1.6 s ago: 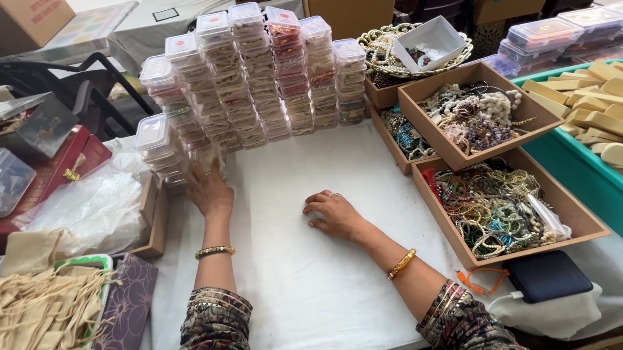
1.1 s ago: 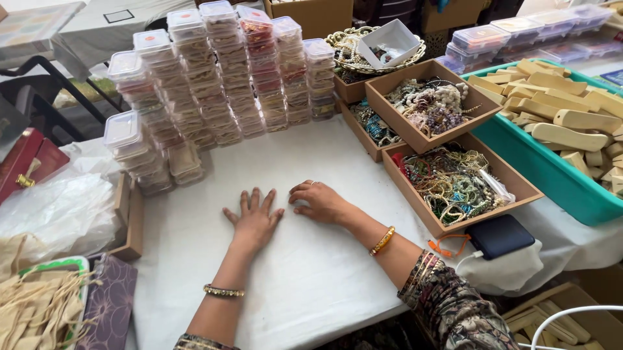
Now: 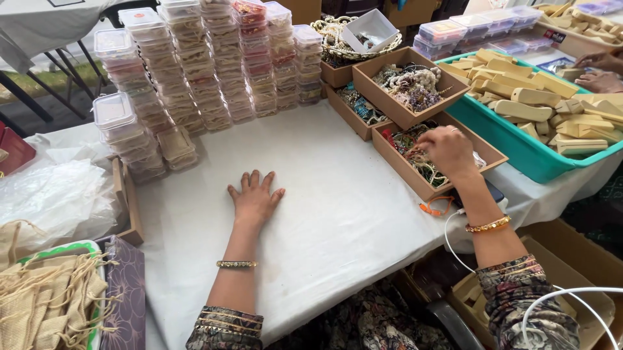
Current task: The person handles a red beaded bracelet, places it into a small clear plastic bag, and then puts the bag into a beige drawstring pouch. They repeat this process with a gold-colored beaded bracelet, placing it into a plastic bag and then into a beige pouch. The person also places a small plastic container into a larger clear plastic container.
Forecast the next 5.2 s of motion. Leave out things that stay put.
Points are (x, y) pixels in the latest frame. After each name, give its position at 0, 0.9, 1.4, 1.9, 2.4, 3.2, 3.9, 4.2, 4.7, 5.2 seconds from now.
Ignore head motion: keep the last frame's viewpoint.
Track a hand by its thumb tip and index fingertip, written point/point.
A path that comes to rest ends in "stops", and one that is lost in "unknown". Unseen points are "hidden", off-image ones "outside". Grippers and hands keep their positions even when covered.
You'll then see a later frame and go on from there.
gold beaded bracelet: (415, 153) (276, 179) (280, 182) (281, 187) (283, 188) (275, 185) (256, 187) stops
green beaded bracelet: hidden hidden hidden (445, 112) (466, 107) (449, 142) (334, 164) (304, 162) (274, 180) (299, 193)
left hand: (283, 190)/(271, 173) (284, 178)/(289, 175) (285, 182)/(287, 176) (283, 179)/(284, 176) (278, 182)/(279, 179) (265, 177)/(267, 175) (331, 195)/(323, 151) (294, 176)/(303, 183) (256, 168)/(269, 174) (292, 171)/(296, 179)
right hand: (418, 147)/(419, 147) (426, 120)/(421, 118) (436, 127)/(442, 121) (452, 96)/(450, 100) (486, 62)/(486, 65) (459, 131)/(458, 125) (338, 139)/(335, 133) (318, 142)/(318, 137) (302, 169)/(293, 171) (300, 168)/(285, 184)

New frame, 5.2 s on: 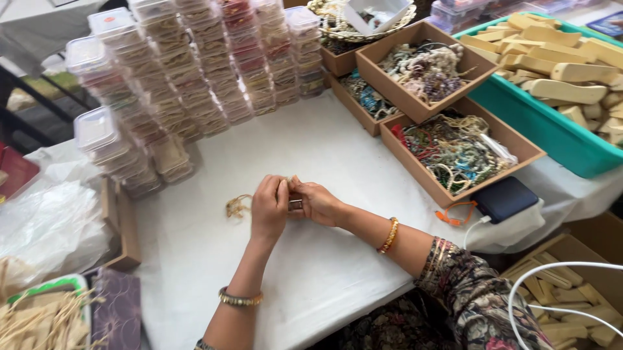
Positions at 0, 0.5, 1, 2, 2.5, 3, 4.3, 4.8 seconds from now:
gold beaded bracelet: (237, 206) (237, 206) (237, 206) (287, 217) (308, 221) hidden hidden hidden
green beaded bracelet: (293, 202) (288, 197) (278, 208) (211, 198) (222, 196) (262, 204) (289, 201) (277, 205)
left hand: (283, 180)/(289, 188) (290, 203)/(291, 195) (263, 191)/(286, 186) (189, 187)/(203, 192) (210, 180)/(218, 185) (256, 181)/(265, 188) (264, 193)/(284, 189) (257, 196)/(273, 190)
right hand: (294, 174)/(279, 191) (289, 184)/(279, 190) (282, 205)/(272, 200) (245, 243)/(231, 212) (306, 207)/(301, 208) (425, 137)/(420, 123) (288, 182)/(278, 196) (279, 194)/(271, 177)

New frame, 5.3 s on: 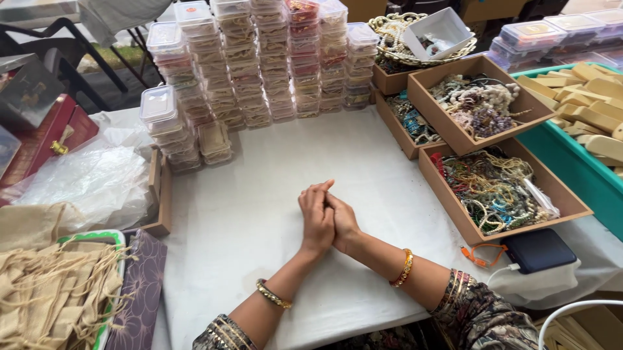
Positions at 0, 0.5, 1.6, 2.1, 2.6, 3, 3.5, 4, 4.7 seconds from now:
small clear plastic bag: hidden hidden hidden hidden (56, 163) (246, 135) (332, 198) (323, 199) (300, 189)
left hand: (327, 207)/(333, 182) (357, 211)/(342, 175) (139, 188)/(137, 183) (110, 188)/(112, 178) (94, 171)/(96, 177) (256, 173)/(257, 169) (334, 200)/(326, 191) (315, 204)/(313, 194) (316, 205)/(320, 195)
right hand: (327, 192)/(310, 193) (339, 189)/(318, 185) (312, 197)/(328, 216) (309, 198)/(328, 218) (305, 201)/(324, 220) (328, 172)/(338, 195) (359, 153)/(356, 170) (353, 153)/(349, 167) (348, 161)/(341, 166)

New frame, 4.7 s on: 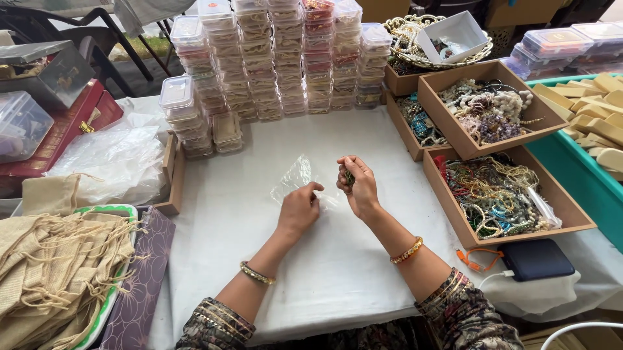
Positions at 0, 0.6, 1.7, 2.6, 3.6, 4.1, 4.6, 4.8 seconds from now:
green beaded bracelet: (349, 178) (325, 210) (312, 179) (304, 190) (309, 190) (300, 159) (310, 200) (309, 199)
small clear plastic bag: (301, 183) (311, 192) (316, 178) (308, 187) (313, 185) (310, 160) (319, 198) (318, 200)
left hand: (315, 200)/(320, 190) (318, 196)/(317, 197) (305, 182)/(305, 177) (284, 166)/(289, 170) (303, 185)/(304, 183) (298, 173)/(297, 172) (301, 202)/(299, 205) (300, 207)/(294, 207)
right hand: (348, 158)/(341, 163) (324, 182)/(317, 181) (338, 164)/(338, 166) (323, 183)/(321, 176) (330, 185)/(333, 181) (337, 167)/(337, 165) (343, 196)/(341, 195) (344, 207)/(337, 193)

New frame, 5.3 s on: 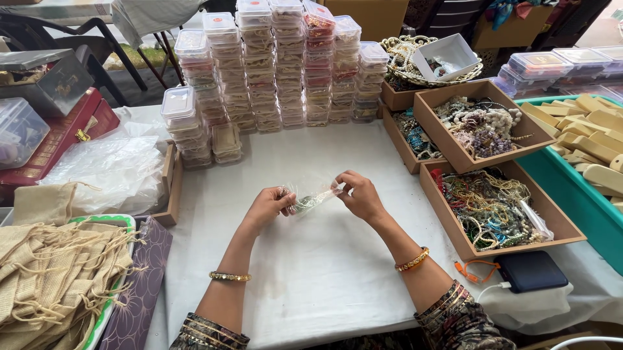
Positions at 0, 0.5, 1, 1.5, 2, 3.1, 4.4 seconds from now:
green beaded bracelet: (307, 203) (301, 208) (305, 214) (313, 214) (310, 219) (316, 208) (325, 213)
small clear plastic bag: (313, 200) (310, 200) (310, 210) (316, 216) (319, 208) (315, 195) (325, 203)
left hand: (296, 194)/(293, 204) (299, 205)/(293, 213) (300, 214)/(299, 207) (302, 216)/(306, 196) (318, 211)/(318, 205) (307, 194)/(314, 193) (318, 194)/(324, 192)
right hand: (334, 194)/(333, 187) (348, 180)/(343, 185) (326, 204)/(325, 176) (337, 222)/(335, 204) (328, 191)/(327, 178) (327, 192)/(322, 188) (330, 192)/(330, 191)

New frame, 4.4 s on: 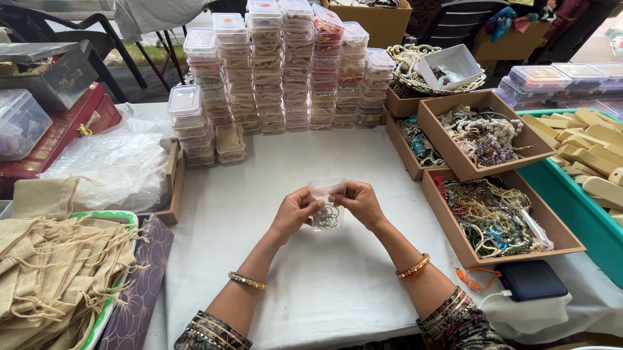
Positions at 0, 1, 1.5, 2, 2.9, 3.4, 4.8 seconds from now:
green beaded bracelet: (326, 217) (320, 207) (318, 205) (316, 219) (321, 203) (319, 195) (321, 208)
small clear plastic bag: (326, 207) (321, 204) (320, 202) (317, 217) (321, 199) (318, 193) (322, 208)
left hand: (320, 197)/(325, 196) (302, 201)/(313, 200) (305, 187)/(311, 181) (316, 196)/(315, 193) (323, 207)/(317, 184) (312, 197)/(312, 182) (222, 151)/(216, 141)
right hand: (331, 196)/(331, 195) (340, 195)/(333, 197) (330, 200)/(330, 176) (323, 211)/(321, 187) (331, 194)/(330, 193) (332, 195)/(335, 172) (323, 209)/(323, 201)

